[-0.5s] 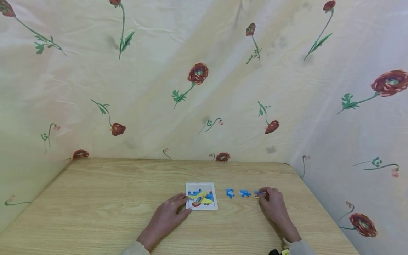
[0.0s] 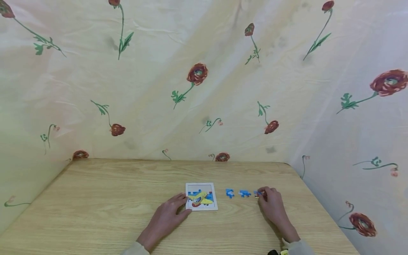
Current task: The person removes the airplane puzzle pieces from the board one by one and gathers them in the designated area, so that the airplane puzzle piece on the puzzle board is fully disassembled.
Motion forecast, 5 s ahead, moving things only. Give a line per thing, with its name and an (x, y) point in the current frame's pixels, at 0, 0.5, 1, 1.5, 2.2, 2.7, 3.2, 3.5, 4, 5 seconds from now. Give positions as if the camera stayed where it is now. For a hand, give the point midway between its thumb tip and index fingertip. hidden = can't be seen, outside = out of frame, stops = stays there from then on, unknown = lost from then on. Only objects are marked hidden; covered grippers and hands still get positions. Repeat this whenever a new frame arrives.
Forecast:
right hand: (267, 194) (265, 191) (254, 189) (239, 189) (223, 190) (214, 191) (208, 192) (206, 193) stops

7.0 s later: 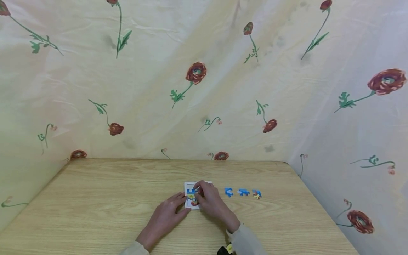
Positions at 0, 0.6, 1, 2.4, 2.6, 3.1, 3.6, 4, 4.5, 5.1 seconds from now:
blue and yellow jigsaw piece: (192, 193) (197, 193) (207, 195) (230, 205) stops
right hand: (201, 192) (207, 190) (217, 192) (240, 202) (241, 203) (242, 204) (242, 204) (242, 204) (241, 203) (235, 198)

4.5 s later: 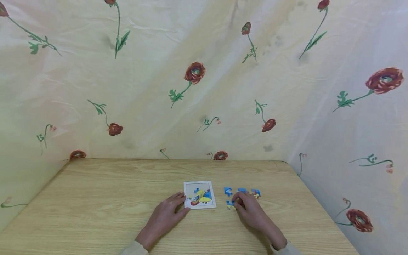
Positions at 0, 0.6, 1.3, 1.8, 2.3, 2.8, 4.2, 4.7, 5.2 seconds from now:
yellow and blue airplane body jigsaw piece: (199, 194) (199, 194) (199, 194) (199, 194) (198, 193) (199, 193) (200, 191) (211, 190) (220, 192)
right hand: (240, 203) (234, 197) (215, 195) (206, 193) (204, 193) (204, 192) (207, 189) (218, 190) (228, 191)

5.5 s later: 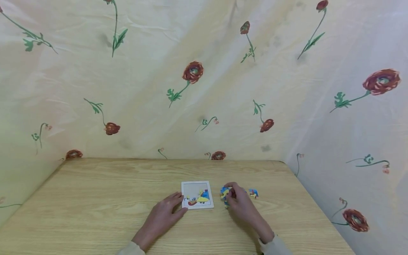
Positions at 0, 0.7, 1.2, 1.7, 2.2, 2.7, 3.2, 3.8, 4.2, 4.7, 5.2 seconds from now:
yellow and blue airplane body jigsaw piece: (225, 193) (237, 198) (243, 201) (245, 203) stops
right hand: (232, 192) (244, 195) (250, 198) (252, 200) (251, 202) (251, 202) (251, 204) (248, 199) (235, 197) (220, 195) (212, 192)

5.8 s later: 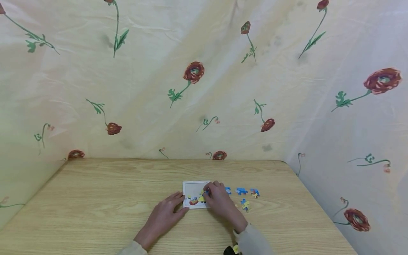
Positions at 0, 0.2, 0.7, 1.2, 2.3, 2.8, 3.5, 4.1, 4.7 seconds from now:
blue jigsaw piece with yellow tab: (205, 193) (206, 193) (206, 194) (205, 193) (206, 193) (206, 192) (217, 193) (228, 195) (239, 198)
right hand: (210, 193) (210, 193) (210, 193) (210, 191) (212, 192) (212, 192) (223, 193) (235, 195) (244, 197)

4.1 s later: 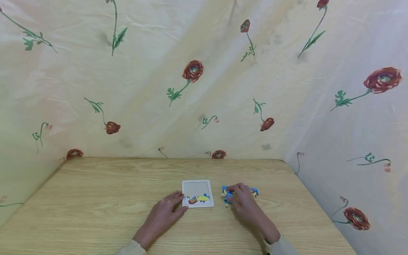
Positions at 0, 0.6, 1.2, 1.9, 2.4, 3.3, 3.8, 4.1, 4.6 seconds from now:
blue jigsaw piece with yellow tab: (228, 195) (239, 198) (250, 201) (257, 204) stops
right hand: (234, 195) (244, 197) (255, 199) (263, 203) (265, 204) (265, 205) (262, 201) (252, 199) (235, 197)

